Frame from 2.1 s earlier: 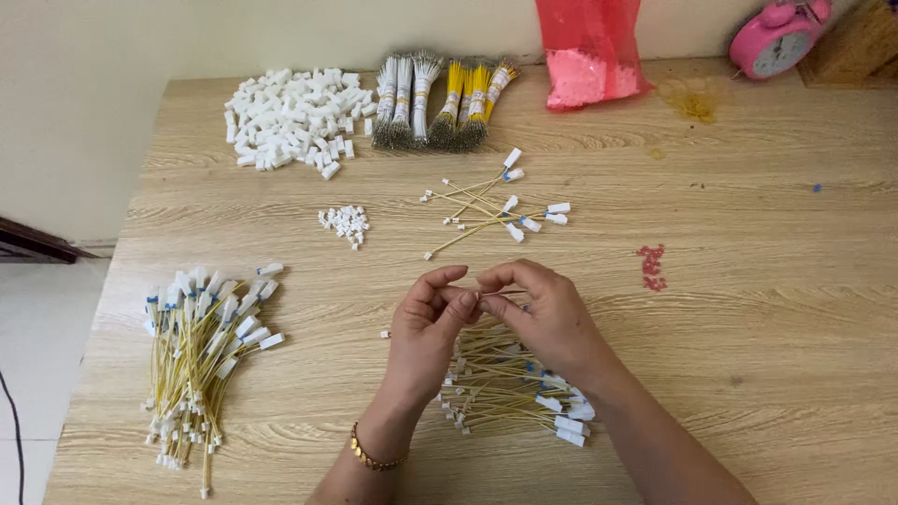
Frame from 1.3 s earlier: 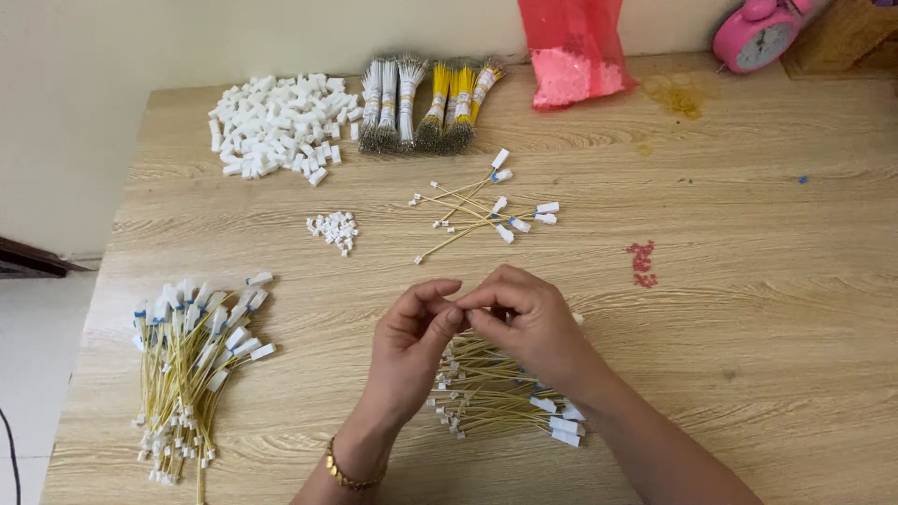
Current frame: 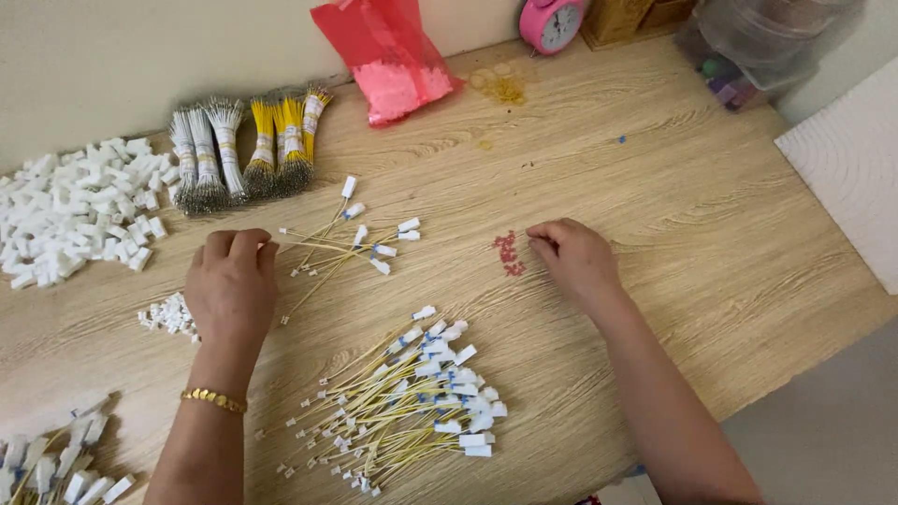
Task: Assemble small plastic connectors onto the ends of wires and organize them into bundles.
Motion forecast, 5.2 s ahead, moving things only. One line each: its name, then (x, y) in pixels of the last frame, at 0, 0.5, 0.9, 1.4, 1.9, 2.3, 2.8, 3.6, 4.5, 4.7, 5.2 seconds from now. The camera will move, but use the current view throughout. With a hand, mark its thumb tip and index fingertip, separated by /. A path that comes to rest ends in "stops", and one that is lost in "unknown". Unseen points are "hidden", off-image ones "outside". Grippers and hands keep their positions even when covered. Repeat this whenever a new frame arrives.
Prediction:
yellow wire with white connectors: (317, 233) (310, 234) (312, 231) (318, 247) (319, 240) (347, 271) (362, 325) (375, 327) (384, 338) stops
left hand: (271, 244)/(263, 241) (261, 260)/(255, 249) (253, 255)/(251, 254) (271, 253)/(269, 235) (261, 266)/(254, 263) (293, 309)/(292, 304) (305, 346)/(299, 330) (321, 356)/(310, 329) (324, 362)/(315, 330) (317, 363)/(306, 330) (324, 369)/(317, 337)
right hand: (532, 242)/(533, 233) (526, 236)/(524, 227) (514, 239)/(516, 233) (544, 238)/(534, 228) (512, 264)/(505, 256) (359, 317)/(350, 304) (319, 354)/(309, 343) (332, 354)/(324, 331) (347, 362)/(335, 351) (346, 365)/(331, 355) (347, 370)/(336, 361)

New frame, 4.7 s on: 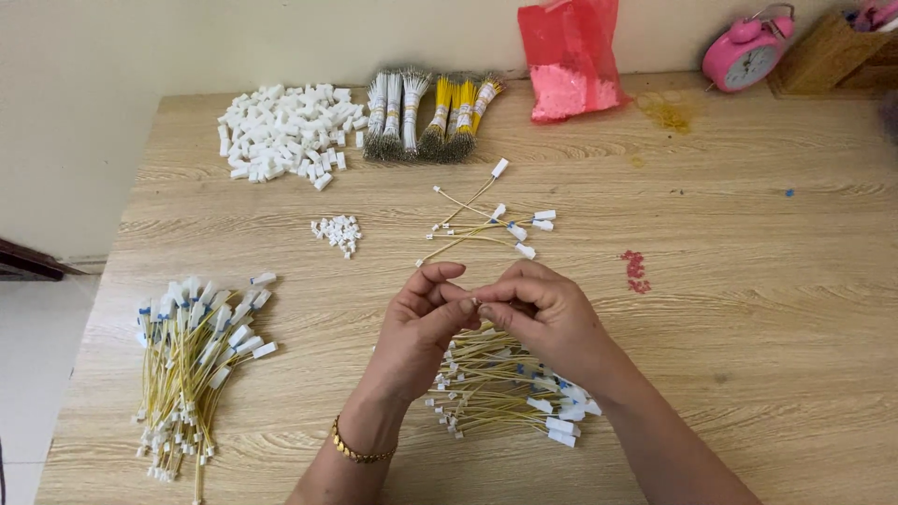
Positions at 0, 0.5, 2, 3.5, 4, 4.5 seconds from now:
yellow wire with white connectors: (478, 212) (478, 212) (486, 209) (496, 269) (490, 277) (502, 294)
left hand: (463, 301)/(459, 271) (468, 308)/(467, 280) (441, 192)/(442, 186) (431, 274)/(432, 263) (445, 285)/(444, 268) (442, 284)/(440, 264)
right hand: (487, 311)/(477, 298) (487, 316)/(480, 305) (670, 253)/(672, 245) (462, 283)/(459, 269) (460, 288)/(462, 273) (464, 294)/(457, 281)

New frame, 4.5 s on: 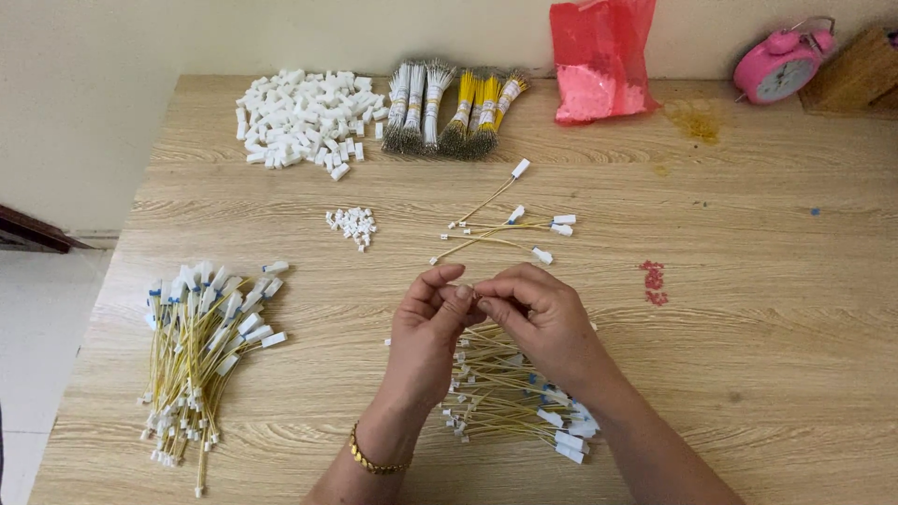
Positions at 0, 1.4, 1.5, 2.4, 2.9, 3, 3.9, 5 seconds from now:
yellow wire with white connectors: (491, 196) (495, 195) (494, 197) (520, 260) (523, 292) (524, 294) (528, 306) (531, 306)
left hand: (462, 291)/(460, 270) (466, 218)/(458, 217) (467, 220)/(456, 218) (457, 257)/(464, 247) (464, 278)/(469, 271) (467, 281)/(470, 268) (470, 290)/(467, 270) (476, 296)/(476, 272)
right hand: (485, 305)/(479, 290) (686, 275)/(692, 270) (681, 271)/(688, 267) (601, 256)/(592, 247) (498, 290)/(488, 280) (491, 291)/(485, 279) (496, 297)/(491, 284) (498, 305)/(496, 294)

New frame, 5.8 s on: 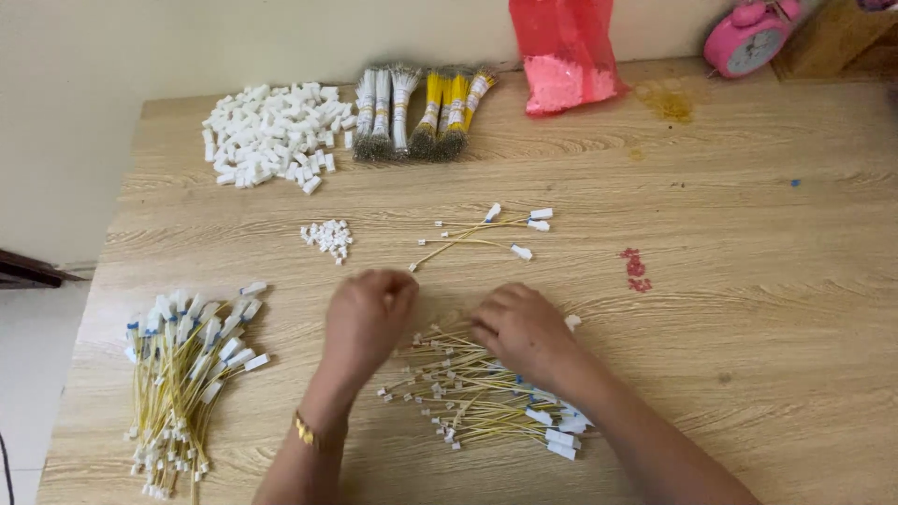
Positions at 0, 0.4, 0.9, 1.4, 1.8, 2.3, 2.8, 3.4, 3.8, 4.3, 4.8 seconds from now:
yellow wire with white connectors: (498, 224) (498, 224) (465, 237) (449, 296) (478, 310) (482, 314) (481, 326) (482, 336) (488, 352) hidden hidden
left hand: (410, 286)/(408, 285) (427, 219)/(425, 216) (415, 226)/(414, 221) (378, 298)/(379, 287) (416, 311)/(420, 300) (419, 317)/(424, 306) (424, 324)/(423, 304) (433, 340)/(430, 312) (431, 362)/(426, 328) (403, 358)/(402, 344) (422, 229)/(418, 214)
right hand: (468, 329)/(467, 318) (619, 290)/(617, 276) (650, 278)/(655, 273) (656, 275)/(660, 268) (640, 274)/(645, 272) (501, 315)/(495, 303) (451, 333)/(445, 319) (446, 347)/(444, 336) (457, 366)/(447, 359) (495, 323)/(491, 310) (640, 273)/(645, 269)

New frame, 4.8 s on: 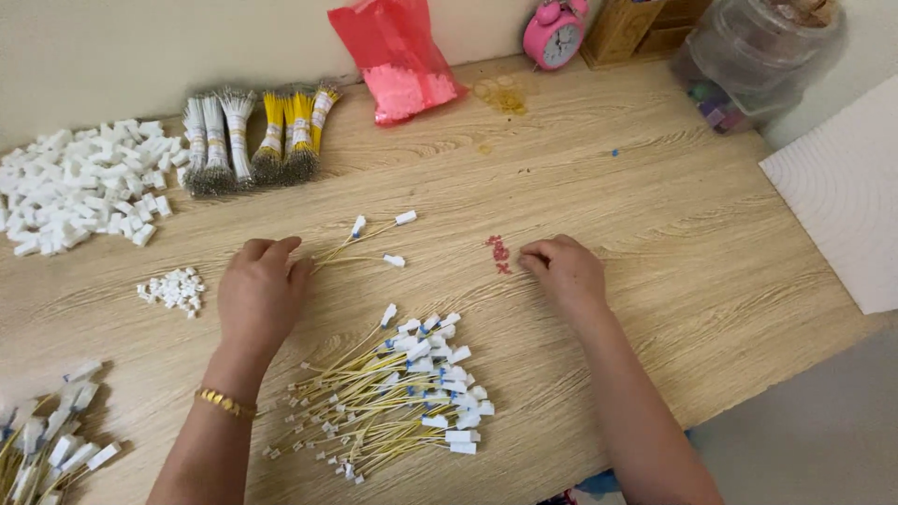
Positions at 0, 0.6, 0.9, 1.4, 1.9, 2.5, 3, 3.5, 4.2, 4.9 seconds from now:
yellow wire with white connectors: (365, 237) (350, 239) (336, 248) (388, 304) (378, 325) (388, 335) (388, 339) hidden hidden hidden
yellow wire with white connectors: (352, 258) (352, 258) (352, 258) (352, 258) (352, 258) (352, 258) (352, 258) (352, 258) (338, 285) (382, 326)
tiny red plastic clip: hidden hidden hidden (497, 287) (497, 287) (497, 287) (497, 287) (529, 263) (447, 279) (254, 387)
left hand: (303, 259)/(296, 245) (300, 265)/(293, 260) (294, 288)/(291, 287) (289, 332)/(292, 337) (303, 348)/(293, 328) (317, 354)/(305, 327) (325, 380)/(319, 354) (303, 354)/(292, 345) (300, 324)/(295, 317) (300, 337)/(311, 328)
right hand: (522, 259)/(526, 254) (501, 266)/(498, 265) (410, 293)/(407, 286) (311, 344)/(303, 331) (327, 355)/(316, 343) (338, 360)/(327, 350) (341, 377)/(327, 373) (539, 261)/(544, 255) (471, 266)/(470, 260) (323, 349)/(314, 338)

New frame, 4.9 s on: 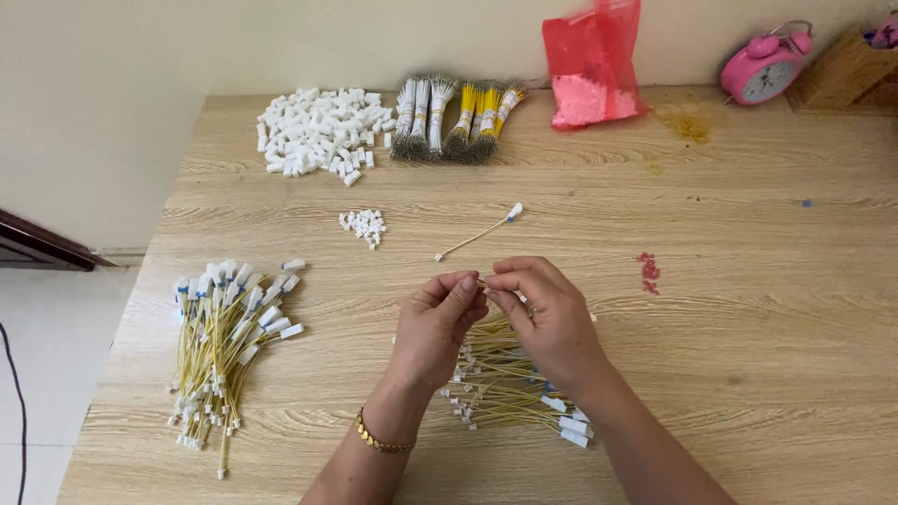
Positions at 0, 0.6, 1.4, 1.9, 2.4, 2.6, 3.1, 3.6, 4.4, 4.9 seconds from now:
yellow wire with white connectors: (480, 234) (480, 234) (480, 234) (480, 234) (480, 234) (480, 234) (480, 234) (480, 234) (475, 243) (475, 255)
left hand: (465, 283)/(473, 280) (472, 292)/(471, 280) (467, 292)/(468, 279) (469, 296)/(468, 281) (475, 300)/(472, 283) (478, 299)/(477, 283) (473, 301)/(470, 277) (451, 313)/(448, 304) (436, 252)/(432, 250) (443, 264)/(442, 250)
right hand: (493, 294)/(488, 283) (492, 294)/(491, 280) (493, 304)/(490, 294) (496, 309)/(496, 299) (498, 309)/(500, 298) (498, 308)/(495, 298) (494, 306)/(491, 300) (631, 288)/(630, 282) (669, 299)/(673, 292) (650, 298)/(660, 296)

